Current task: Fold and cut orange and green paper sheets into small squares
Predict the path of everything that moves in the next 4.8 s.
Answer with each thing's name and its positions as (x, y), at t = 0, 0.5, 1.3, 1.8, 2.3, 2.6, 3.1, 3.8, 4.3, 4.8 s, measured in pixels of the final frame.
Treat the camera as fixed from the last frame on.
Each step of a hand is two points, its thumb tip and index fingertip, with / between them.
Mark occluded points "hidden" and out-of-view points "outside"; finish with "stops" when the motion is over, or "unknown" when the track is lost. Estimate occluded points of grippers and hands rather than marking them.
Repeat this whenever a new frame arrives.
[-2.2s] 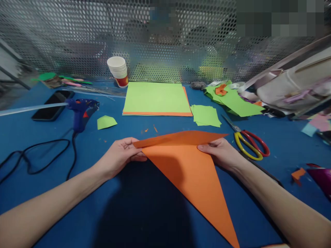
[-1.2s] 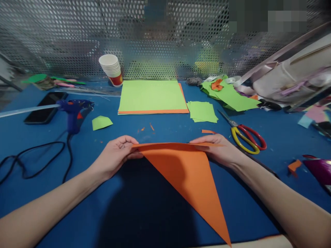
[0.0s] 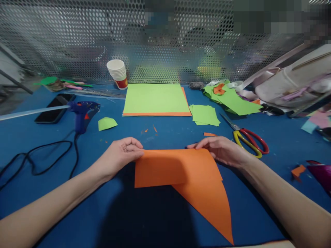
orange paper sheet: (185, 176) (187, 180) (180, 168) (180, 161) (180, 167) (182, 170) (182, 169) (175, 170) (173, 171) (176, 171)
left hand: (148, 153)/(141, 150) (149, 155)/(143, 150) (145, 155)/(142, 151) (141, 154)/(142, 149) (146, 163)/(143, 160) (145, 165)/(148, 165) (138, 168)/(163, 165) (146, 172)/(165, 163) (138, 181)/(158, 172) (130, 187)/(154, 176)
right hand: (205, 144)/(197, 147) (152, 151)/(165, 156) (187, 142)/(183, 145) (193, 141)/(196, 140) (191, 140)/(190, 137) (192, 143)/(190, 140) (191, 139)/(191, 139) (153, 187)/(156, 151) (156, 187)/(157, 151) (178, 166)/(179, 140)

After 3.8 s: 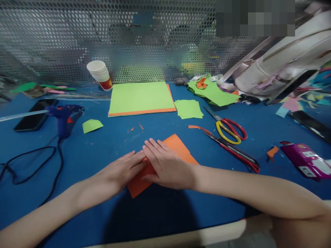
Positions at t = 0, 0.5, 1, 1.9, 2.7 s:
orange paper sheet: (161, 164) (160, 165) (163, 165) (157, 168) (158, 157)
left hand: (134, 169)/(152, 159) (127, 179)/(145, 168) (119, 185)/(141, 172) (140, 200)/(142, 166) (116, 149)/(109, 164)
right hand: (140, 182)/(142, 148) (143, 182)/(143, 148) (164, 160)/(165, 135) (150, 176)/(147, 147) (179, 140)/(171, 127)

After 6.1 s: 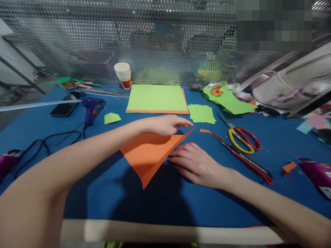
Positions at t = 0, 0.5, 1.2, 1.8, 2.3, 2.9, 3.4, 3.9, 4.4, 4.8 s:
orange paper sheet: (151, 152) (149, 144) (148, 143) (160, 143) (159, 145) (160, 145) (160, 148) (158, 144) (159, 145) (155, 143)
red and black utility knife: (247, 160) (247, 160) (247, 160) (247, 160) (247, 160) (247, 160) (247, 160) (247, 160) (247, 160) (242, 154)
left hand: (172, 130)/(192, 127) (140, 155)/(138, 136) (156, 201)/(159, 171) (159, 206)/(161, 170) (156, 218)/(162, 172) (152, 217)/(160, 175) (151, 220)/(159, 174) (154, 216)/(159, 173) (145, 204)/(151, 171) (138, 180)/(142, 167)
right hand: (176, 166)/(168, 163) (170, 156)/(161, 148) (168, 172)/(160, 156) (162, 196)/(158, 160) (167, 196)/(163, 158) (168, 199)/(164, 161) (169, 200)/(164, 165) (169, 195)/(161, 164) (190, 186)/(189, 155) (253, 171)/(246, 159)

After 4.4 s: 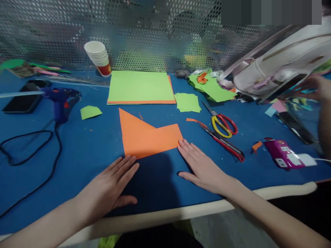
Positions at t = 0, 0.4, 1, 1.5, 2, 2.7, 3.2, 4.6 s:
orange paper sheet: (146, 138) (142, 136) (149, 135) (148, 136) (152, 150) (152, 150) (153, 141) (150, 141)
red and black utility knife: (226, 143) (222, 139) (221, 139) (209, 140) (204, 148) (207, 162) (208, 164) (207, 166)
left hand: (136, 197)/(140, 165) (126, 177)/(130, 162) (151, 140)/(150, 126) (155, 137)/(151, 138) (145, 167)/(153, 173) (143, 169)/(151, 173) (161, 159)/(177, 158) (159, 163)/(170, 150)
right hand: (178, 173)/(177, 145) (230, 154)/(225, 144) (221, 145)/(220, 138) (215, 145)/(210, 139) (209, 149)/(202, 144) (217, 165)/(207, 158) (216, 168)/(206, 160) (216, 172)/(205, 163)

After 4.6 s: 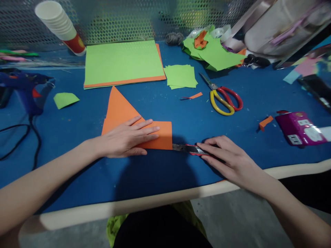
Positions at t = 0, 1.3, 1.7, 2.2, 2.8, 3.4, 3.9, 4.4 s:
red and black utility knife: (197, 149) (195, 153) (191, 153) (189, 153) (188, 156) (186, 154) (187, 152) (184, 148)
left hand: (145, 150)/(157, 136) (145, 152)/(158, 137) (146, 152)/(157, 137) (146, 153)/(156, 137) (146, 153)/(157, 137) (146, 153)/(157, 137) (141, 158)/(154, 139) (130, 157)/(143, 142)
right hand: (207, 156)/(195, 147) (201, 159)/(190, 150) (198, 160)/(187, 149) (196, 160)/(185, 149) (194, 162)/(185, 151) (192, 161)/(182, 149) (192, 158)/(183, 148) (191, 154)/(182, 145)

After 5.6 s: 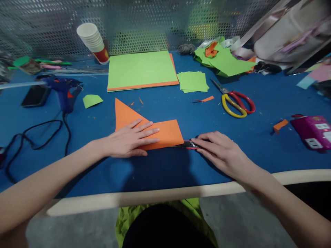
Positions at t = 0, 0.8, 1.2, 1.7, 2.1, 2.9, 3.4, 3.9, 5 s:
red and black utility knife: (194, 145) (193, 146) (191, 147) (188, 148) (187, 149) (181, 149) (189, 151) (181, 152) (176, 154)
right hand: (201, 150)/(191, 142) (200, 151)/(189, 144) (199, 152)/(188, 145) (196, 153)/(186, 145) (193, 154)/(183, 145) (188, 155)/(179, 147) (198, 157)/(188, 147) (187, 158)/(178, 148) (182, 159)/(175, 150)

